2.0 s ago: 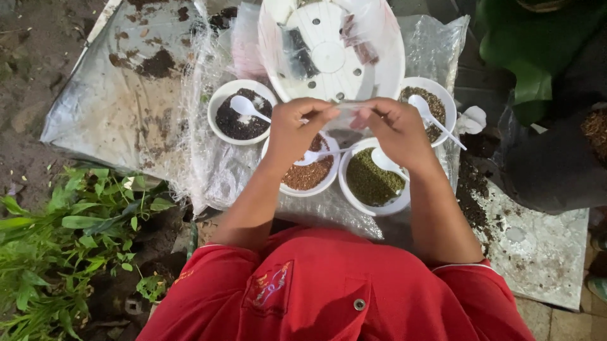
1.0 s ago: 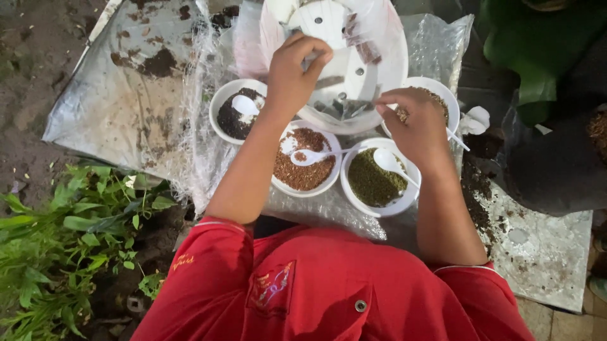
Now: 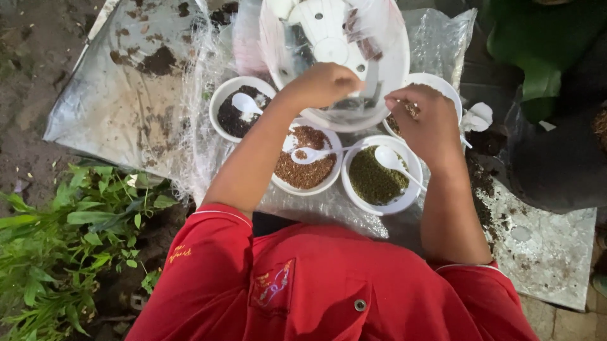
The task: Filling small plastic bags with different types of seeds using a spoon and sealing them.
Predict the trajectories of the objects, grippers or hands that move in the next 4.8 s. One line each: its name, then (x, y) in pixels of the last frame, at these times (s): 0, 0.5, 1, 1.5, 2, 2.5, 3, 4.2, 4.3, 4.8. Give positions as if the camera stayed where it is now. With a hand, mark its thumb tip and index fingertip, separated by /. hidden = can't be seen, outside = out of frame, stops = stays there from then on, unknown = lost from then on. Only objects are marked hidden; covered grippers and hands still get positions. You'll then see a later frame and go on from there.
small clear seed bag: hidden hidden hidden (241, 54) (321, 113) (322, 110) (326, 117) (318, 123) (316, 129) (280, 111)
left hand: (361, 84)/(360, 85) (357, 117)/(357, 99) (239, 51)/(242, 61) (232, 43)/(237, 53) (311, 104)/(311, 101) (321, 116)/(324, 100) (325, 118)/(326, 111) (321, 142)/(328, 96) (320, 142)/(329, 98) (294, 122)/(279, 85)
right hand: (390, 101)/(384, 100) (386, 105)/(382, 100) (372, 113)/(367, 110) (349, 106)/(346, 100) (329, 114)/(324, 102) (334, 113)/(327, 104) (334, 113)/(330, 109) (324, 122)/(315, 120) (318, 126)/(308, 118) (322, 140)/(317, 139)

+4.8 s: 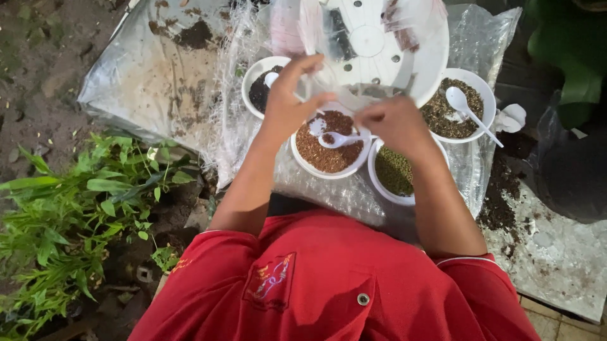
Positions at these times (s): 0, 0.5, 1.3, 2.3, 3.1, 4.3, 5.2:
small clear seed bag: (321, 85) (297, 102) (309, 129) (327, 122) (307, 111) (353, 83) (353, 81)
white plastic spoon: (345, 139) (347, 130) (338, 151) (342, 129) (342, 137) stops
left hand: (334, 97)/(323, 58) (314, 112)/(311, 95) (313, 132)/(317, 128) (332, 142)/(336, 108) (282, 113)/(326, 73) (333, 98)/(338, 76) (340, 91)/(343, 91)
right hand: (357, 120)/(351, 119) (359, 132)/(353, 132) (345, 150)/(342, 151) (352, 128)/(342, 123) (325, 144)/(326, 118) (354, 100)/(359, 88) (363, 94)/(365, 92)

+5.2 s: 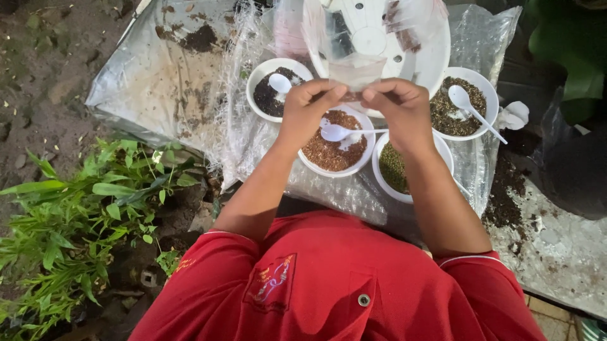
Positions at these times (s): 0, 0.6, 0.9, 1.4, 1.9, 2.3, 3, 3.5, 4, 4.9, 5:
left hand: (343, 87)/(346, 87) (357, 100)/(355, 93) (349, 103)/(350, 91) (352, 103)/(346, 74) (351, 100)/(346, 69) (344, 97)/(346, 75) (348, 94)/(346, 66) (350, 105)/(332, 65) (354, 99)/(351, 69) (352, 95)/(355, 90) (344, 88)/(351, 86)
right hand: (365, 90)/(367, 88) (361, 94)/(365, 90) (356, 103)/(364, 97) (357, 104)/(363, 89) (355, 101)/(359, 98) (351, 102)/(359, 96) (361, 103)/(363, 93) (366, 99)/(367, 89) (367, 94)/(366, 86) (351, 104)/(356, 86) (357, 99)/(357, 89)

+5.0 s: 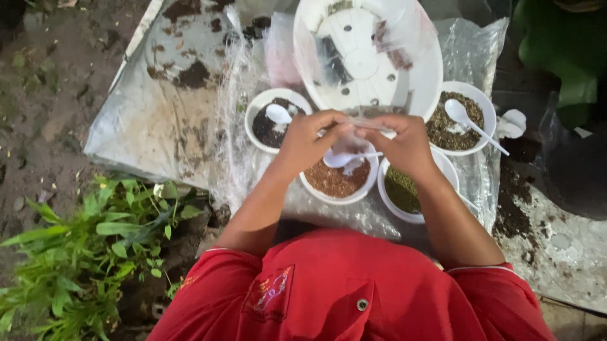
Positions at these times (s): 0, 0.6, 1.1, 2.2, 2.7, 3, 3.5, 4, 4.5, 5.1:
small clear seed bag: (358, 131) (376, 51) (381, 25) stops
small clear zip bag: hidden hidden hidden hidden (276, 38) (267, 35) (254, 37) (273, 57) (289, 68) (291, 70)
left hand: (347, 125)/(353, 123) (285, 56)/(290, 53) (249, 48)/(252, 40) (227, 48)/(225, 39) (255, 54)/(255, 46) (279, 58)/(272, 55) (264, 52)/(254, 56) (278, 60)/(263, 52) (284, 65)/(280, 58) (289, 68)/(284, 59)
right hand: (359, 132)/(359, 123) (403, 38)/(395, 29) (404, 7)/outside (287, 61)/(293, 63) (283, 54)/(290, 64) (261, 38)/(269, 46) (265, 47)/(259, 50) (277, 69)/(275, 51) (300, 69)/(296, 62) (295, 81)/(298, 70)

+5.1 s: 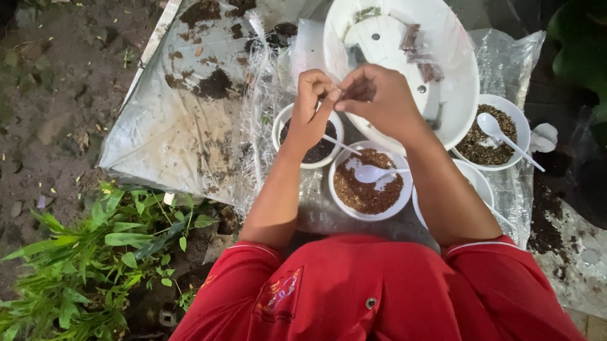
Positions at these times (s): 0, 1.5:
small clear zip bag: (336, 94) (385, 150)
left hand: (334, 92)/(331, 83) (387, 168)/(400, 125)
right hand: (340, 105)/(343, 93) (388, 157)/(385, 152)

